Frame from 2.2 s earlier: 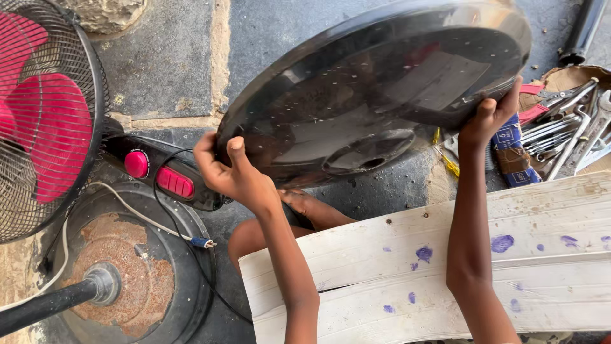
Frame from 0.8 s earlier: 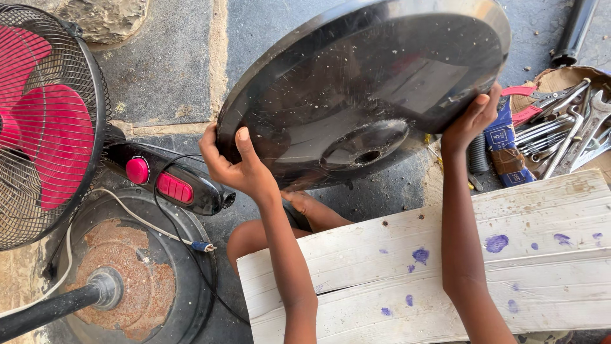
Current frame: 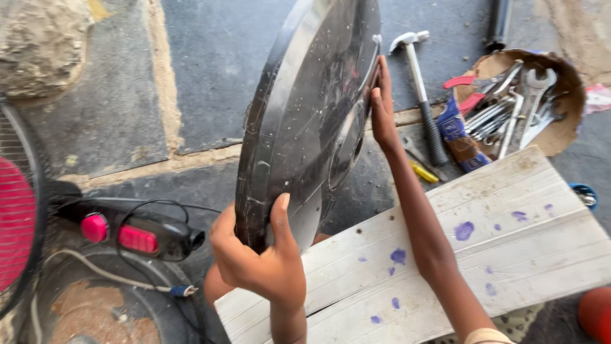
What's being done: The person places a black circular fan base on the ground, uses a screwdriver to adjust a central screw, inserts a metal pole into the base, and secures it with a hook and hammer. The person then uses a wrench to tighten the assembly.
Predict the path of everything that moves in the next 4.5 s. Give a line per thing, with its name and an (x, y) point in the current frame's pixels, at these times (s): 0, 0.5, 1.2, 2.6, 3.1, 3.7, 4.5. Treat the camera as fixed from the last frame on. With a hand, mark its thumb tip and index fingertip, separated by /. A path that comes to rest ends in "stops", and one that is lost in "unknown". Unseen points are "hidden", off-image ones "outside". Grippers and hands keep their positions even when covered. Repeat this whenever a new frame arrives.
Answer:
black round fan base: (310, 119) (318, 117) (315, 157) (278, 163) (229, 183) (232, 175) (247, 177)
black metal pole with pink collar: (500, 23) (500, 23) (500, 23) (470, 24) (431, 43) (414, 58) (437, 58)
left hand: (286, 196)/(242, 208) (362, 229)/(311, 199) (380, 164)/(365, 123) (268, 294)/(225, 234) (83, 289)/(90, 248) (96, 300)/(112, 253) (146, 330)/(178, 288)
right hand: (376, 90)/(384, 58) (365, 97)/(349, 66) (398, 156)/(412, 133) (466, 26)/(461, 36) (426, 85)/(413, 85) (395, 76)/(399, 60) (381, 90)/(398, 60)

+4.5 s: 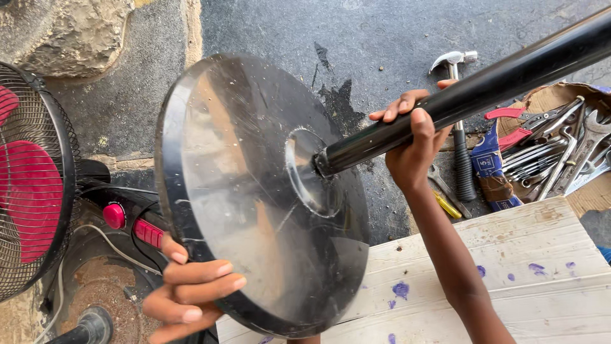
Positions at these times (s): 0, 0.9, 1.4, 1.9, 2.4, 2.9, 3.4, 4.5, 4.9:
black round fan base: (264, 194) (239, 186) (230, 187) (236, 182) (237, 181) (232, 185) (263, 213) (270, 224) (267, 193)
black metal pole with pink collar: (487, 88) (478, 97) (455, 113) (437, 123) (442, 120) (449, 120) (440, 85) (316, 55) (318, 25)
left hand: (158, 331)/(187, 299) (110, 310)/(139, 273) (88, 286)/(116, 266) (95, 281)/(126, 262) (106, 302)/(134, 273) (107, 310)/(132, 287) (235, 303)/(220, 305) (261, 343)/(234, 319) (180, 288)/(197, 246)
right hand: (417, 112)/(443, 78) (376, 138)/(398, 103) (390, 136)/(414, 103) (352, 154)/(378, 124) (375, 149)/(396, 118) (365, 152)/(384, 122) (380, 125)/(386, 90) (299, 96)/(305, 66) (301, 75)/(310, 59)

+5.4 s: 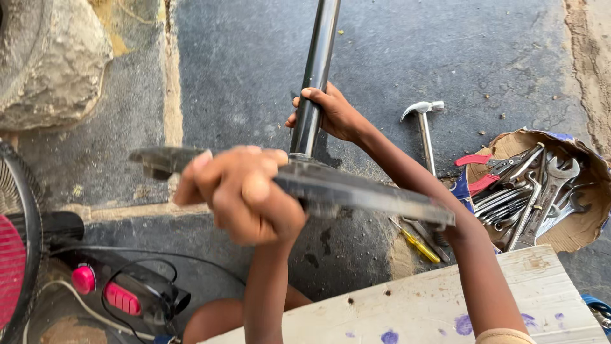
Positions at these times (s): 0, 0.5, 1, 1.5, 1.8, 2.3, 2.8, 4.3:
black round fan base: (305, 186) (319, 125) (325, 101) (307, 132) (285, 208) (264, 280) outside (327, 259)
black metal pole with pink collar: (321, 50) (335, 35) (335, 41) (336, 49) (347, 59) (367, 46) (354, 97) (362, 78)
left hand: (247, 180)/(261, 173) (309, 54)/(309, 55) (344, 1)/outside (285, 68)/(297, 64) (206, 216)/(233, 184) (171, 303)/(192, 258) outside (268, 154)/(292, 160)
right hand: (306, 91)/(310, 87) (322, 76)/(317, 79) (319, 76)/(318, 80) (324, 83)/(324, 86) (320, 103)/(326, 100) (324, 116)/(333, 111) (323, 156)/(332, 136) (377, 157)/(368, 160)

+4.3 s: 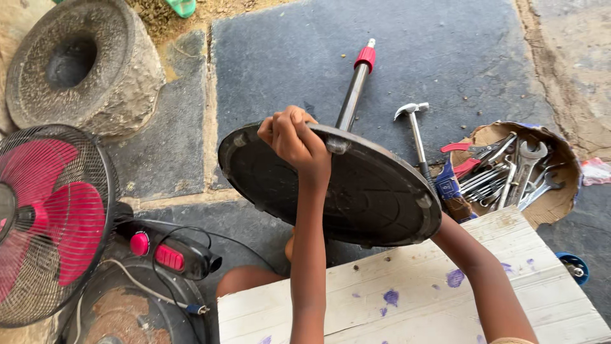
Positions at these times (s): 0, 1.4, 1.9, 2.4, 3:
black round fan base: (330, 185) (337, 183) (301, 175) (306, 180) (308, 164)
black metal pole with pink collar: (354, 96) (395, 104) (357, 100) (365, 110) (371, 97)
left hand: (294, 112)/(308, 120) (324, 100)/(319, 114) (262, 103)/(264, 117) (261, 107)/(267, 124) (268, 90)/(271, 107)
right hand: (368, 155)/(362, 160) outside outside outside outside

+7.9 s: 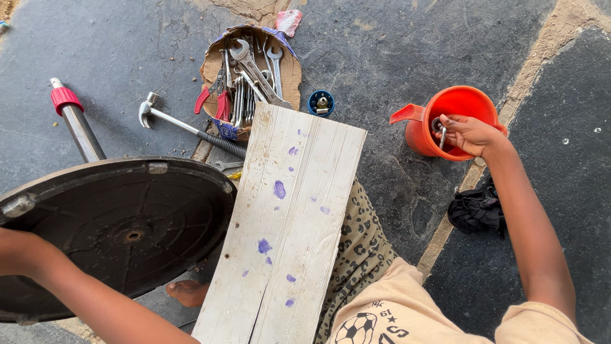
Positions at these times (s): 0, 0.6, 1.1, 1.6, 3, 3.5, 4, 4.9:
black round fan base: hidden hidden (122, 229) (120, 209) (104, 215) stops
black metal pole with pink collar: hidden hidden (90, 126) (24, 137) outside outside stops
L-shaped metal bolt with washer: (442, 133) (447, 109) (474, 103) (300, 66) (155, 220) (155, 200) (138, 196) (144, 216)
right hand: (448, 115)/(438, 117) (460, 100)/(451, 101) (485, 98)/(477, 96) (309, 76)/(306, 63) (153, 217)/(161, 224) (163, 201)/(153, 202) (153, 195)/(135, 204) (132, 232)/(141, 227)

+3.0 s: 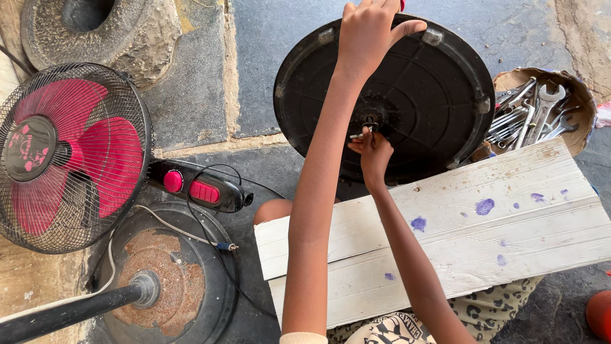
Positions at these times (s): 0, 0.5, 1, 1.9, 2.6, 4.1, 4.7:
black metal pole with pink collar: (401, 6) (401, 6) (399, 5) (401, 6) hidden hidden outside
L-shaped metal bolt with washer: (363, 132) (367, 121) (369, 109) (367, 123) (366, 117) (369, 120) (374, 115)
right hand: (366, 129)/(359, 138) (368, 127)/(367, 121) (372, 118)/(364, 110) (350, 123)/(355, 126) (363, 116)/(371, 108) (391, 129)/(372, 130) (362, 116)/(360, 110)

